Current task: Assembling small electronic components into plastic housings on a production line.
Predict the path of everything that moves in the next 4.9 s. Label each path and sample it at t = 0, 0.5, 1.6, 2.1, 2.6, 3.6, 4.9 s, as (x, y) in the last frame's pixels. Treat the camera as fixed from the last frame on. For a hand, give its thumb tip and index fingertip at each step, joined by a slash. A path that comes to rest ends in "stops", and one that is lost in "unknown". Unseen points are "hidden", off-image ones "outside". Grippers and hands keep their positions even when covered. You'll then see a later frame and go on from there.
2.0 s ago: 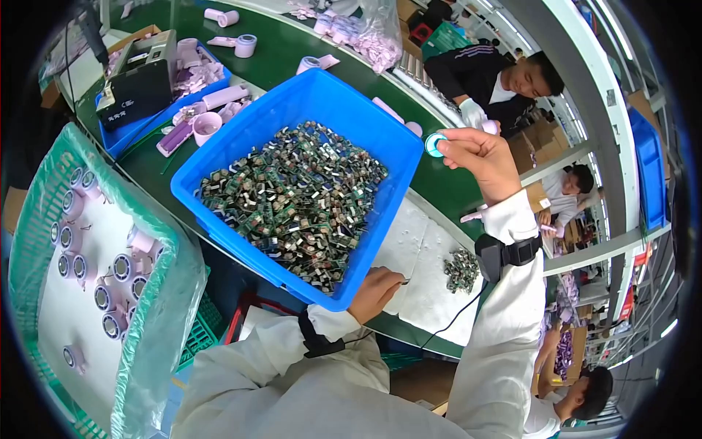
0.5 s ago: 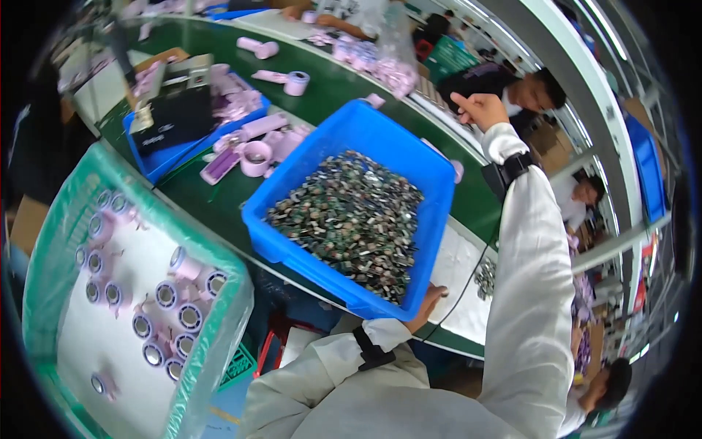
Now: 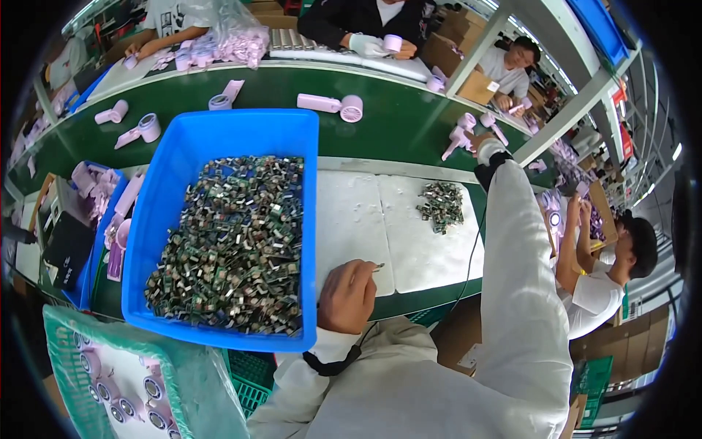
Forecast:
pink handheld fan housing: (457, 140) (434, 139) (403, 266) (409, 267) (408, 267) (407, 267) (409, 276)
small green circuit board: (378, 267) (368, 257) (342, 258) (385, 264) (384, 258) (385, 266) (382, 271)
left hand: (368, 276)/(372, 268) (360, 275)/(367, 254) (341, 266)/(339, 248) (372, 276)/(375, 263) (383, 269)/(380, 250) (378, 275)/(383, 260) (377, 277)/(379, 262)
right hand: (456, 134)/(463, 141) (440, 141)/(442, 150) (398, 283)/(393, 272) (401, 276)/(399, 270) (402, 271)/(403, 267) (402, 274)/(403, 266) (410, 295)/(407, 278)

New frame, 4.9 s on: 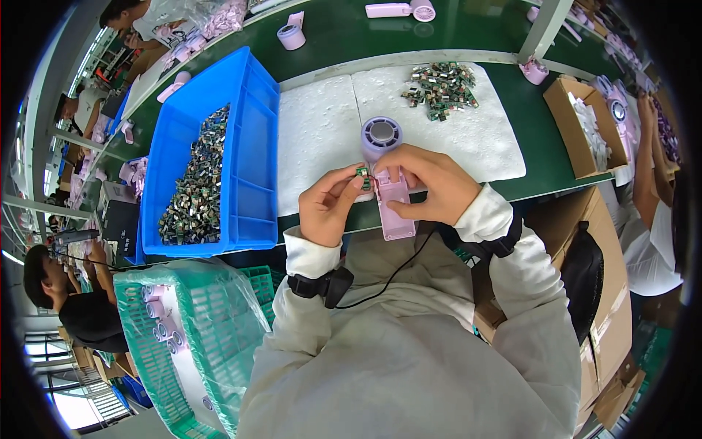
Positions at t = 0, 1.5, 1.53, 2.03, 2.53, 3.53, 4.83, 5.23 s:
pink handheld fan housing: (389, 178) (392, 176) (392, 176) (381, 175) (386, 160) outside outside outside
pink handheld fan housing: (292, 33) (292, 33) (292, 33) (292, 33) (292, 33) (292, 33) (356, 161) (390, 159)
small green circuit board: (363, 176) (374, 177) (374, 177) (379, 176) (399, 173) hidden hidden hidden
left hand: (357, 183)/(360, 166) (369, 188)/(371, 168) (369, 188)/(371, 168) (371, 194)/(371, 170) (375, 159)/(371, 133) (339, 164)/(331, 146) (319, 155)/(311, 146) (337, 163)/(331, 148)
right hand: (394, 202)/(378, 179) (389, 180)/(387, 169) (389, 180)/(387, 169) (387, 188)/(390, 179) (419, 168)/(419, 159) (387, 27)/(395, 10) (408, 141)/(390, 127) (402, 174)/(393, 163)

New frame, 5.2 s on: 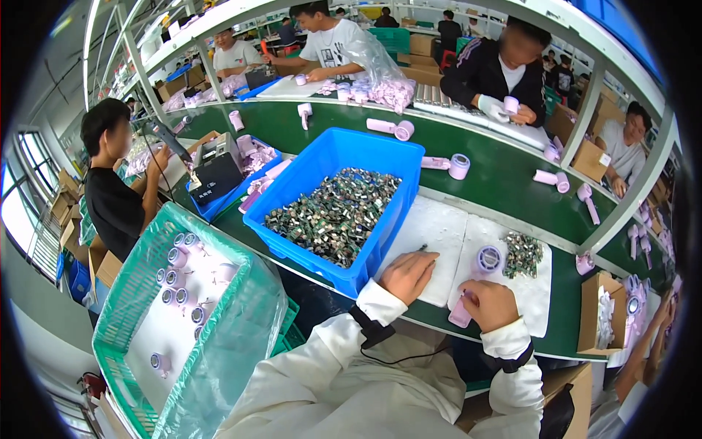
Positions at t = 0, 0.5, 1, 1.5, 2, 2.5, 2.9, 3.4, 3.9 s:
pink handheld fan housing: (475, 285) (479, 294) (477, 294) (467, 303) (463, 305) (464, 294) (467, 301) (471, 302) (472, 305)
small green circuit board: hidden (432, 260) (435, 258) (438, 255) (450, 291) (446, 281) (449, 291) (450, 297) (454, 306)
left hand: (430, 269)/(435, 257) (431, 267)/(433, 254) (430, 262)/(432, 253) (435, 266)/(436, 254) (450, 296)/(454, 281) (447, 293)/(450, 279) (445, 298)/(451, 286) (445, 303)/(452, 291) (444, 307)/(455, 299)
right hand: (466, 301)/(465, 290) (471, 313)/(468, 305) (472, 306)/(469, 299) (464, 307)/(459, 303) (457, 308)/(461, 301) (459, 299)/(461, 291) (459, 307)/(459, 299) (458, 309)/(462, 303) (458, 316)/(462, 308)

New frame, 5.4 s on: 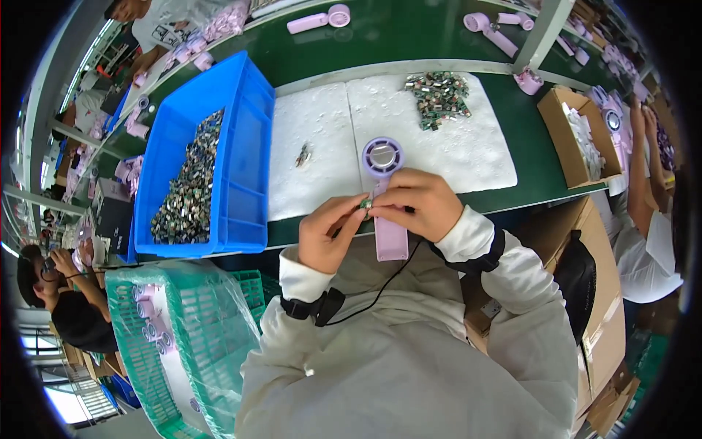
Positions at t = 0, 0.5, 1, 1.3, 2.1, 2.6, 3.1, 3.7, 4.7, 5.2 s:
small green circuit board: (366, 204) (321, 208) (363, 209) (371, 218) (367, 201) (364, 196) (369, 198) (375, 200) (385, 194) (383, 201)
left hand: (361, 214)/(366, 198) (310, 215)/(314, 194) (356, 219)/(360, 199) (357, 226)/(365, 210) (360, 209)/(364, 191) (360, 203)/(363, 187) unknown

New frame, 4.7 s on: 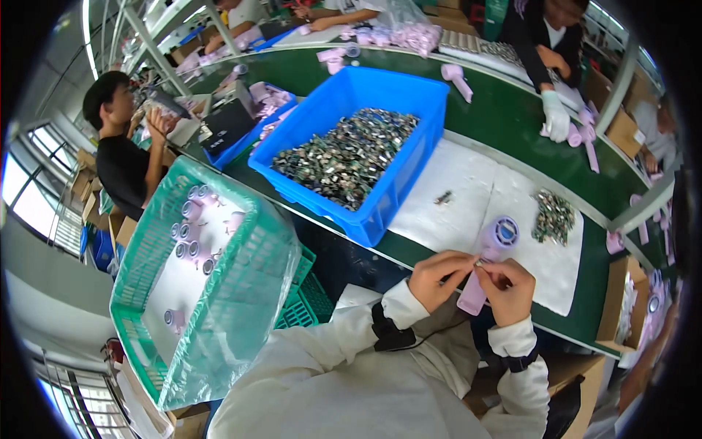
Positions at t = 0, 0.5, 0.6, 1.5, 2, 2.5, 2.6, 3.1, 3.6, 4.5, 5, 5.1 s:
pink handheld fan housing: (488, 263) (486, 266) (485, 266) (478, 263) (492, 277) (498, 273) (500, 273) (501, 269) (498, 257) (508, 119) stops
pink handheld fan housing: (456, 80) (456, 80) (456, 80) (456, 80) (456, 80) (456, 80) (456, 80) (456, 80) (456, 80) (519, 107) (529, 128) (519, 152)
small green circuit board: (480, 262) (479, 266) (478, 265) (465, 256) (477, 276) (487, 269) (487, 269) (482, 269) (481, 249) (496, 120) stops
left hand: (463, 270)/(473, 257) (462, 273)/(475, 261) (461, 273)/(474, 260) (461, 264)/(469, 252) (466, 276)/(476, 269) (473, 273)/(482, 263) (471, 267)/(480, 254) (454, 225)/(456, 207) (445, 230)/(451, 211) (447, 228)/(449, 215) (453, 230)/(459, 215) (453, 230)/(461, 215)
right hand: (478, 273)/(484, 269) (480, 274)/(485, 270) (478, 274)/(483, 270) (478, 265)/(484, 259) (482, 281)/(489, 275) (485, 276)/(493, 270) (488, 274)/(495, 268) (486, 310)/(489, 308) (491, 260)/(486, 272) (537, 141)/(545, 144) (565, 163)/(570, 155) (567, 193)/(571, 184)

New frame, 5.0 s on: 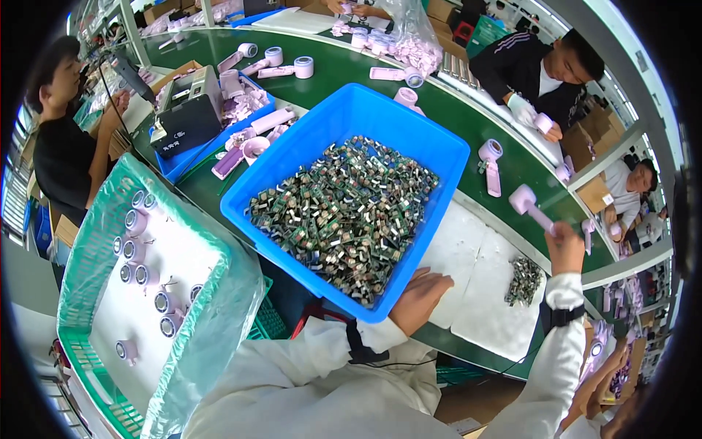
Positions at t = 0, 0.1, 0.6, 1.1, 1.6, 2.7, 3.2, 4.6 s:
pink handheld fan housing: (532, 209) (526, 243) (489, 324) (488, 319) (479, 319) (484, 320) (488, 324) (483, 328)
small green circuit board: hidden hidden hidden (463, 329) (460, 311) (453, 304) (457, 309) (455, 322)
left hand: (439, 293)/(450, 281) (440, 293)/(450, 281) (421, 295)/(433, 286) (441, 323)/(454, 316) (442, 311)/(452, 297) (441, 313)/(445, 294) (441, 309)/(448, 291) (433, 318)/(448, 311)
right hand: (547, 236)/(553, 230) (544, 269)/(551, 263) (464, 343)/(467, 333) (460, 318)/(457, 309) (445, 313)/(450, 305) (449, 319)/(452, 308) (454, 317)/(459, 309) (449, 322)/(453, 317)

